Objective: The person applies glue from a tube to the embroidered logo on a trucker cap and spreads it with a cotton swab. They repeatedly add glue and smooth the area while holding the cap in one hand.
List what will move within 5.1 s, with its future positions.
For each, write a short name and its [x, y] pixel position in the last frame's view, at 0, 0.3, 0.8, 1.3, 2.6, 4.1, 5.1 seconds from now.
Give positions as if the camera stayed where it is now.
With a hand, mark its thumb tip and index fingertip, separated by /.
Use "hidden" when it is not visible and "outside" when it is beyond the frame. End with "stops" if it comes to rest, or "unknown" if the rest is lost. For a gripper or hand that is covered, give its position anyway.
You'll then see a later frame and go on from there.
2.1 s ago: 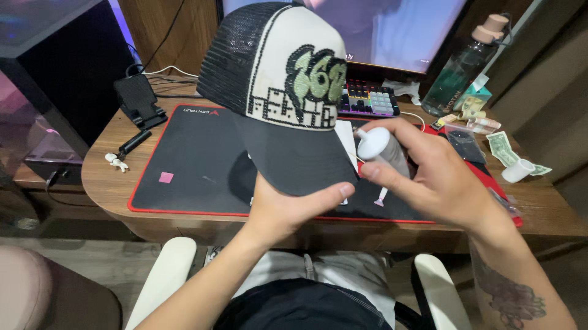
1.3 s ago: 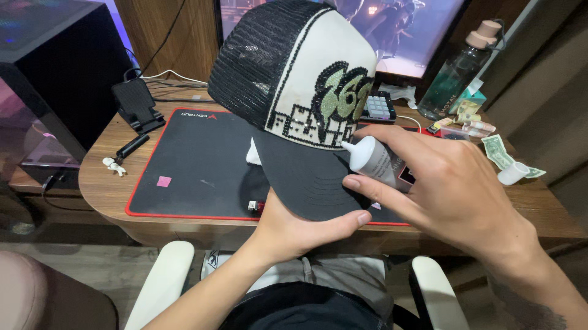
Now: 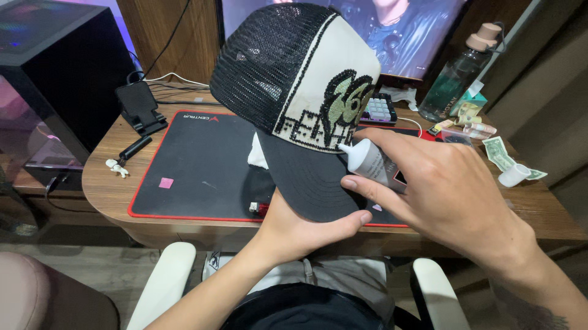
black and white trucker cap: [300, 108] [300, 108] [297, 109] [245, 95] [318, 124] [334, 135] [333, 135]
B-7000 glue tube: [378, 166] [377, 166] [488, 107] [371, 132] [413, 144] stops
cotton swab: hidden hidden [360, 165] [360, 165] [382, 164] [375, 178] [373, 178]
left hand: [364, 213]/[354, 173] [364, 213]/[356, 170] [353, 200]/[336, 171] [307, 155]/[269, 113] [374, 235]/[362, 182] [388, 258]/[374, 178] [388, 260]/[373, 180]
right hand: [350, 185]/[365, 135] [351, 184]/[363, 135] [504, 84]/[478, 48] [358, 141]/[354, 124] [396, 161]/[402, 159] [389, 178]/[397, 182] [387, 183]/[395, 183]

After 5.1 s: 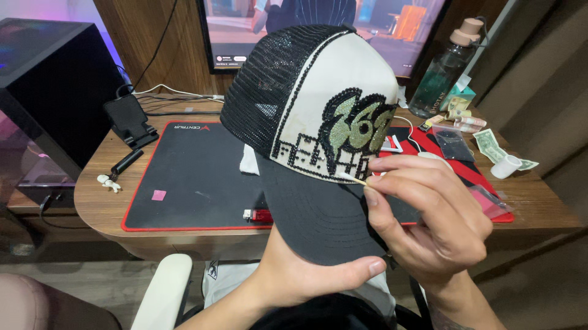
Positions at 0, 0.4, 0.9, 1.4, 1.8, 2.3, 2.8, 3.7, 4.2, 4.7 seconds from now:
black and white trucker cap: [314, 139] [314, 139] [314, 139] [313, 139] [313, 139] [313, 140] [312, 140] [313, 141] [233, 104] [238, 105]
cotton swab: [357, 180] [358, 179] [354, 180] [355, 182] [356, 183] [355, 183] hidden [387, 171] [357, 144] [357, 164]
left hand: [374, 261]/[357, 182] [374, 260]/[358, 182] [373, 259]/[357, 181] [373, 258]/[354, 176] [372, 258]/[353, 175] [373, 259]/[356, 178] [373, 257]/[356, 181] [372, 255]/[362, 188] [286, 164]/[262, 129] [291, 166]/[262, 122]
right hand: [369, 184]/[377, 184] [372, 181]/[378, 183] [369, 181]/[375, 183] [366, 182]/[373, 183] [365, 183]/[372, 185] [369, 181]/[375, 183] [369, 180]/[376, 178] [393, 175]/[396, 176] [351, 149]/[353, 144] [375, 173]/[371, 173]

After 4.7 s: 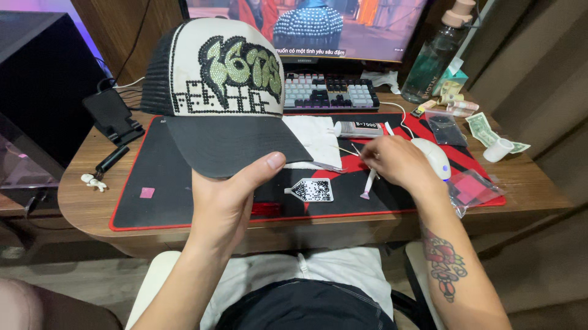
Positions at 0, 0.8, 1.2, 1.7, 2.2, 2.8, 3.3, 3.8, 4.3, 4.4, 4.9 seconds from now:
black and white trucker cap: [221, 96] [221, 97] [229, 100] [236, 102] [238, 102] [240, 103] [244, 106] [274, 118] [311, 141] stops
white rhinestone picker pen with pink end: [369, 182] [368, 149] [355, 155] [336, 153] [334, 158] [331, 161] [348, 151] [445, 97] [455, 162] [458, 166] [460, 189]
left hand: [280, 159]/[248, 114] [278, 161]/[251, 120] [285, 165]/[258, 123] [292, 170]/[270, 129] [294, 173]/[274, 132] [296, 175]/[278, 134] [303, 180]/[274, 130] [321, 199]/[301, 150] [364, 250]/[344, 166] [367, 252]/[344, 164] [370, 258]/[346, 167]
right hand: [368, 162]/[364, 162] [352, 158]/[340, 149] [335, 169]/[331, 170] [317, 175]/[315, 172] [314, 180]/[318, 185] [311, 183]/[321, 193] [330, 169]/[328, 167] [401, 108]/[394, 111] [372, 154]/[371, 152] [374, 154]/[373, 152] [371, 169]/[372, 164]

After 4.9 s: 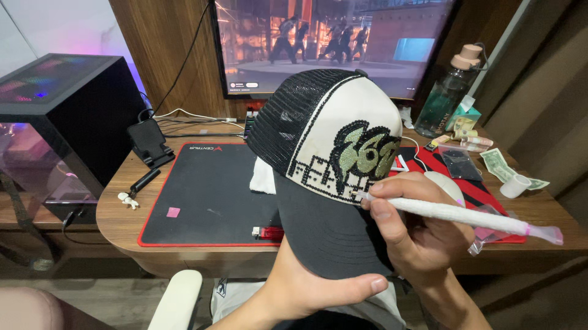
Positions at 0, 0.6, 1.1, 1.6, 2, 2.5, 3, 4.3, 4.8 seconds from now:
black and white trucker cap: [327, 169] [327, 169] [326, 169] [307, 147] [293, 139] [297, 139] [298, 141] [307, 155] [299, 153]
white rhinestone picker pen with pink end: [458, 215] [452, 215] [447, 214] [469, 175] [436, 165] [430, 163] [427, 164] [423, 169] [420, 175]
left hand: [378, 278]/[357, 194] [376, 278]/[359, 196] [376, 276]/[356, 194] [353, 240]/[338, 192] [343, 227]/[335, 179] [341, 227]/[333, 178] [345, 228]/[337, 181] [347, 234]/[340, 184] [351, 232]/[339, 184]
right hand: [380, 196]/[380, 192] [378, 196]/[377, 192] [374, 194]/[372, 191] [410, 168]/[407, 165] [390, 161]/[385, 158] [386, 163]/[380, 161] [381, 165]/[376, 161] [379, 162]/[378, 159] [372, 167]/[377, 160]

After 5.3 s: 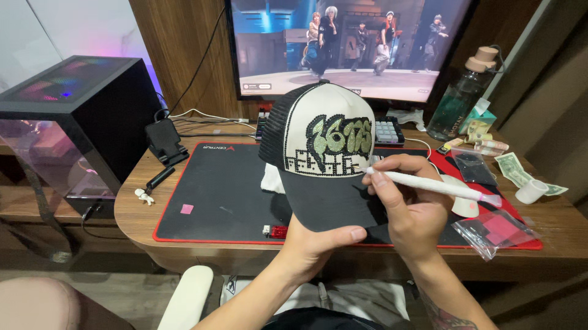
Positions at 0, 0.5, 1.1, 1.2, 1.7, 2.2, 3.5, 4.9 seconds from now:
black and white trucker cap: [319, 154] [334, 157] [337, 152] [338, 152] [331, 152] [314, 147] [318, 149] [326, 150]
white rhinestone picker pen with pink end: [430, 185] [438, 181] [479, 164] [480, 164] [477, 166] [426, 190] [422, 192] [444, 184]
left hand: [362, 232]/[352, 182] [344, 223]/[340, 180] [329, 216]/[326, 185] [325, 213]/[324, 179] [298, 190]/[317, 165] [339, 219]/[339, 179] [350, 228]/[349, 187] [326, 217]/[323, 181]
right hand: [378, 172]/[383, 166] [386, 167]/[387, 163] [428, 148]/[432, 145] [431, 147]/[435, 145] [427, 150]/[429, 147] [378, 177]/[382, 171] [371, 180]/[375, 171] [394, 166]/[398, 161]

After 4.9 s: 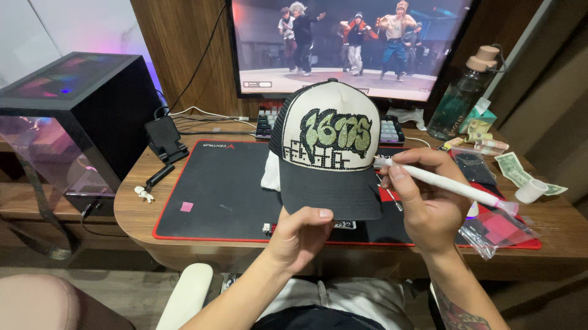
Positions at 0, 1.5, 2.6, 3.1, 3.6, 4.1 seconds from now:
black and white trucker cap: [327, 148] [328, 150] [321, 152] [308, 148] stops
white rhinestone picker pen with pink end: [446, 183] [422, 193] [432, 185] [432, 177] [426, 173] [422, 172]
left hand: [327, 216]/[324, 180] [342, 226]/[345, 186] [335, 215]/[330, 187] [337, 208]/[326, 179] stops
right hand: [395, 165]/[399, 160] [374, 178]/[379, 168] [382, 169]/[388, 162] [385, 160]/[390, 152] [382, 158]/[387, 151] [382, 156]/[384, 149]

